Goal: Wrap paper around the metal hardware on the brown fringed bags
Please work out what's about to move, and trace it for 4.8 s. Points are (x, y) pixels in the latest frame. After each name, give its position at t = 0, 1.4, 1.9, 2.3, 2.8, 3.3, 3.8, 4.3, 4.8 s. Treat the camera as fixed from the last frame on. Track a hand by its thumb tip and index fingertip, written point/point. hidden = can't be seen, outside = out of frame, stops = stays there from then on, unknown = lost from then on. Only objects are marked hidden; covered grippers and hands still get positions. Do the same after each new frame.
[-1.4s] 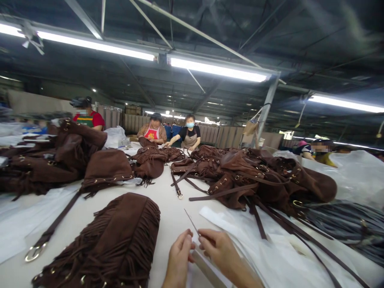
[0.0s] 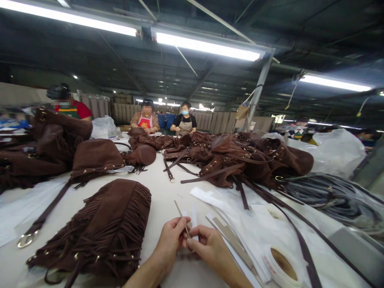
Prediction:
beige paper strip: (183, 220) (208, 240) (206, 220) (194, 224) (192, 224) (194, 214) (196, 216) (195, 217) (193, 224)
white-backed paper strip: hidden hidden (227, 195) (200, 207) (213, 205) (205, 209) (201, 209) (199, 209) (198, 210)
left hand: (187, 216)/(191, 222) (207, 241)/(209, 251) (202, 236)/(195, 231) (196, 234)/(193, 229) (185, 231)/(186, 229) (197, 225)/(200, 235) (198, 234)/(200, 247) (200, 233)/(197, 250) (195, 228)/(197, 242)
right hand: (187, 240)/(186, 242) (213, 211)/(215, 218) (211, 219)/(208, 212) (193, 238)/(191, 240) (210, 215)/(207, 226) (199, 233)/(191, 225) (196, 237)/(193, 235) (195, 241)/(192, 246) (193, 238)/(193, 251)

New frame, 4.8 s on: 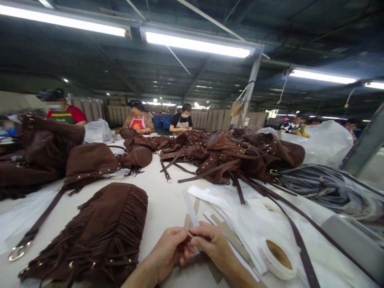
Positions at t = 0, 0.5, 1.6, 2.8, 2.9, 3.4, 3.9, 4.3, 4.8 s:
beige and white paper strip: (231, 238) (231, 238) (231, 238) hidden hidden (226, 232) (221, 231) (216, 228) (223, 234)
white-backed paper strip: (191, 210) (192, 210) (199, 220) (208, 259) (208, 259) (208, 259) (208, 259) (208, 259) (189, 247)
left hand: (191, 227)/(194, 241) (191, 226)/(192, 241) (194, 230)/(191, 245) (185, 227)/(181, 242) (182, 225)/(180, 239) (202, 268)/(212, 278) (184, 256)/(192, 258) (182, 252)/(186, 257) (175, 238)/(180, 242)
right hand: (190, 237)/(191, 250) (191, 238)/(187, 241) (191, 237)/(189, 242) (210, 232)/(202, 225) (213, 236)/(209, 235) (235, 237)/(229, 238) (232, 229)/(226, 228) (219, 242)/(216, 239) (198, 259)/(199, 253)

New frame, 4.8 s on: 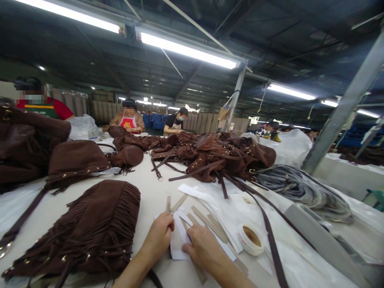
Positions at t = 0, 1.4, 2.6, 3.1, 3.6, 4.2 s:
brown fringed bag: (91, 229) (91, 229) (102, 230) (99, 221) (84, 238) (95, 228)
beige and white paper strip: (209, 223) (205, 222) (200, 224) (200, 224) (200, 224) hidden
left hand: (167, 230)/(172, 232) (174, 239)/(185, 241) (55, 248)/(48, 262) (88, 265)/(84, 282) outside outside
right hand: (187, 246)/(188, 242) (213, 238)/(208, 234) unknown

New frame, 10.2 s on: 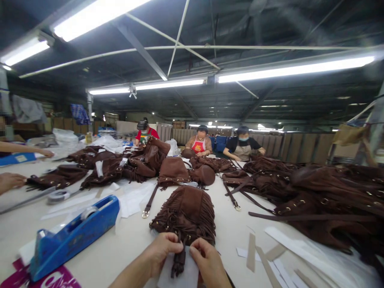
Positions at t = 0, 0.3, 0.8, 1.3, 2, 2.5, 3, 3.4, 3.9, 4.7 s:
white wrapping paper sheet: (179, 270) (179, 267) (184, 274) (180, 271) (178, 262) (178, 260) (178, 258) (174, 269) (184, 264) (181, 269)
right hand: (191, 248)/(192, 253) (192, 258)/(193, 249) (189, 260)/(182, 258) (193, 248)/(182, 257) (183, 248)/(182, 258) unknown

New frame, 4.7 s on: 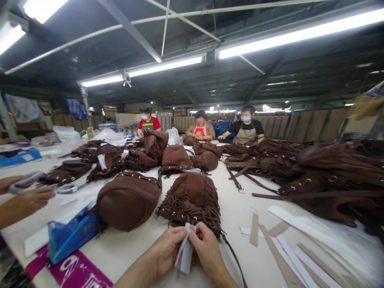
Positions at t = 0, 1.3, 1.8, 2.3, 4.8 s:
white wrapping paper sheet: (185, 250) hidden hidden (182, 237) hidden

